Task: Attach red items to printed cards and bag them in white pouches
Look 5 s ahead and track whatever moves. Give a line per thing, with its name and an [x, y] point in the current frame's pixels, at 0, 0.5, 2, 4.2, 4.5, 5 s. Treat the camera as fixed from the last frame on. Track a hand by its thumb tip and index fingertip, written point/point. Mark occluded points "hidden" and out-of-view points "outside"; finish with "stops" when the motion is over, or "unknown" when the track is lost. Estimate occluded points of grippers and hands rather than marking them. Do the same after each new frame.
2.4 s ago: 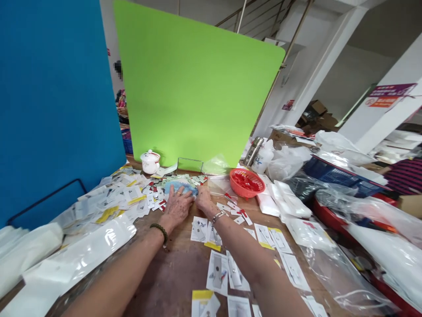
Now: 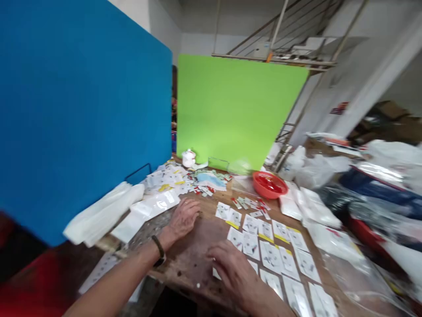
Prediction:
first handful of red plastic pieces: hidden hidden hidden [249, 197] [249, 221] [252, 240]
left hand: [193, 212]/[198, 212] [163, 212]/[166, 212] [219, 213]/[222, 214] [245, 187]/[253, 189] [248, 210]/[255, 208] [257, 234]/[258, 226]
right hand: [215, 261]/[203, 257] [180, 299]/[170, 300] [234, 219]/[230, 215] [251, 199]/[247, 193] [256, 209]/[254, 215] [301, 223]/[304, 233]

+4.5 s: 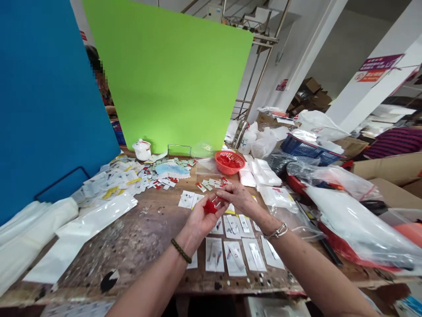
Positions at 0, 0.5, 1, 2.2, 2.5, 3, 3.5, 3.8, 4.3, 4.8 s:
first handful of red plastic pieces: [211, 206] [215, 223] [219, 224] [219, 216] [218, 216] [214, 220] [207, 214] [206, 214] [201, 213] [196, 213]
red T-shaped plastic piece: hidden hidden [254, 199] hidden hidden hidden hidden hidden hidden [250, 207]
left hand: [210, 195]/[216, 191] [219, 216]/[220, 208] [223, 220]/[226, 214] [227, 219]/[227, 214] [226, 219]/[224, 216] [229, 220]/[223, 219] [222, 214]/[214, 214] [220, 214]/[214, 214] [212, 213]/[209, 211] [209, 211]/[202, 212]
right hand: [215, 194]/[214, 199] [256, 194]/[258, 202] [256, 200]/[254, 199] [245, 199]/[244, 201] [238, 202]/[235, 200] [228, 209]/[232, 212] [230, 201]/[233, 206] [231, 203]/[231, 203] [220, 202]/[218, 205] [205, 205]/[205, 209]

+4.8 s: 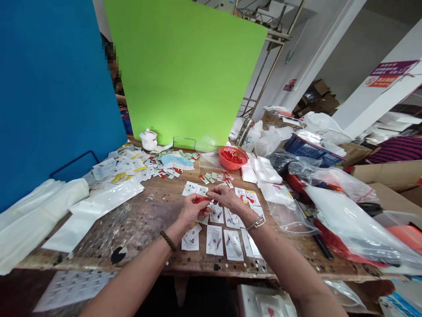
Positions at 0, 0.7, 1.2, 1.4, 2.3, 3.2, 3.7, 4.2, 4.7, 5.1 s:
first handful of red plastic pieces: [200, 201] [187, 200] [186, 201] [182, 200] [182, 198] [183, 199] [183, 199] [188, 206] stops
left hand: [213, 200]/[205, 200] [198, 200]/[192, 196] [199, 202]/[190, 196] [195, 199]/[189, 198] [184, 204]/[189, 201] [184, 206]/[186, 206] [196, 202]/[191, 193] [195, 205]/[193, 203] [197, 208]/[195, 205] [203, 210]/[199, 203]
right hand: [208, 195]/[208, 198] [204, 190]/[201, 191] [190, 198]/[191, 199] [191, 191]/[192, 195] [190, 186]/[187, 185] [189, 184]/[190, 185] [191, 199]/[191, 202] [207, 202]/[207, 205] [207, 209]/[203, 206] [202, 206]/[202, 208]

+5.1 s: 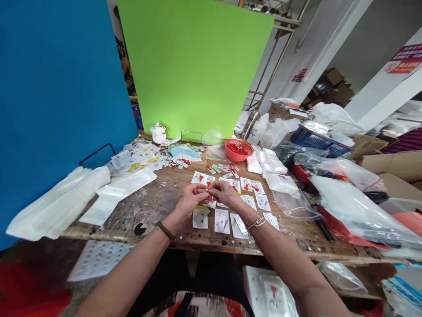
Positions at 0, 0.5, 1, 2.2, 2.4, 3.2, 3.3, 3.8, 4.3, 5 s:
first handful of red plastic pieces: [200, 191] hidden hidden hidden [210, 198] hidden hidden hidden hidden hidden
red T-shaped plastic piece: [209, 186] [208, 214] [204, 213] hidden hidden hidden hidden hidden hidden [199, 214]
left hand: [211, 193]/[207, 188] [192, 212]/[198, 209] [191, 210]/[198, 207] [201, 183]/[212, 190] [208, 188]/[214, 189] [214, 198]/[217, 201] [214, 198]/[215, 203] [212, 194]/[215, 196] [205, 186]/[210, 183] [206, 174]/[205, 173]
right hand: [210, 190]/[210, 193] [212, 209]/[209, 212] [208, 208]/[205, 210] [199, 205]/[197, 203] [210, 199]/[207, 201] [224, 196]/[223, 195] [224, 196]/[222, 194] [241, 162]/[237, 163] [236, 153]/[235, 150] [236, 143]/[237, 144]

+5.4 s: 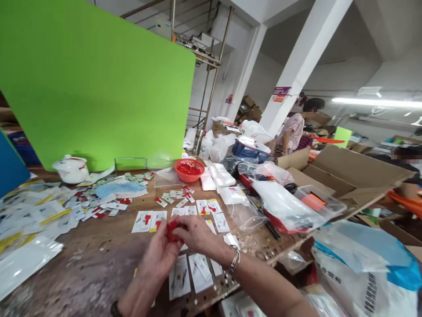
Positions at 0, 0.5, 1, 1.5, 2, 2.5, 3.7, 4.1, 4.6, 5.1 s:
second handful of red plastic pieces: [172, 231] [192, 254] [197, 268] [193, 281] [208, 288] [199, 264] [209, 257] [194, 243] hidden hidden
red T-shaped plastic piece: hidden hidden [206, 242] [198, 234] [195, 237] stops
red T-shaped plastic piece: hidden hidden hidden hidden hidden hidden hidden [204, 249] [181, 284] [176, 288]
left hand: [167, 221]/[176, 217] [190, 238]/[196, 237] [200, 262]/[199, 251] [198, 262]/[199, 257] [218, 266]/[218, 270] [211, 264]/[206, 254] [208, 252]/[207, 247] [207, 248]/[201, 240] [164, 288]/[177, 278] [164, 287]/[173, 285]
right hand: [174, 233]/[168, 236] [196, 254]/[190, 247] [207, 238]/[208, 243] [201, 232]/[200, 238] [208, 258]/[210, 261] [210, 224]/[208, 223] [214, 230]/[212, 234] [205, 249]/[204, 252] [182, 273]/[184, 272] [180, 270]/[182, 275]

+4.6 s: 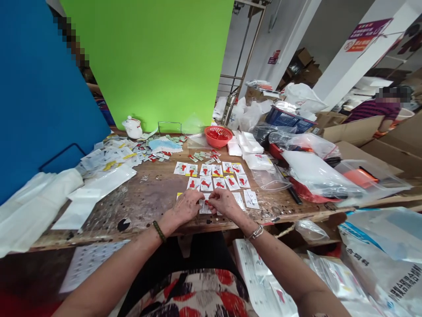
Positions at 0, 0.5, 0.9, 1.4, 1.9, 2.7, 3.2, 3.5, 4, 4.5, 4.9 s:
third handful of red plastic pieces: hidden hidden hidden hidden [215, 135] [213, 152] [219, 179] [214, 189] [219, 193] [208, 193] [219, 193]
red T-shaped plastic piece: hidden hidden hidden hidden hidden hidden [229, 173] [237, 200] hidden hidden hidden
left hand: [196, 205]/[204, 203] [195, 205]/[201, 205] [200, 177]/[207, 174] [208, 148]/[215, 139] [207, 149]/[215, 140] [207, 144]/[214, 144] [221, 176]/[223, 173] [216, 186]/[218, 184] [229, 194]/[227, 197] [217, 194]/[215, 193] [231, 198]/[223, 197]
right hand: [208, 201]/[209, 200] [206, 199]/[208, 203] [224, 141]/[220, 142] [214, 140]/[214, 139] [216, 139]/[214, 138] [210, 147]/[211, 148] [228, 165]/[231, 169] [237, 196]/[235, 197] [223, 186]/[223, 189] [225, 194]/[223, 195] [226, 188]/[228, 192]

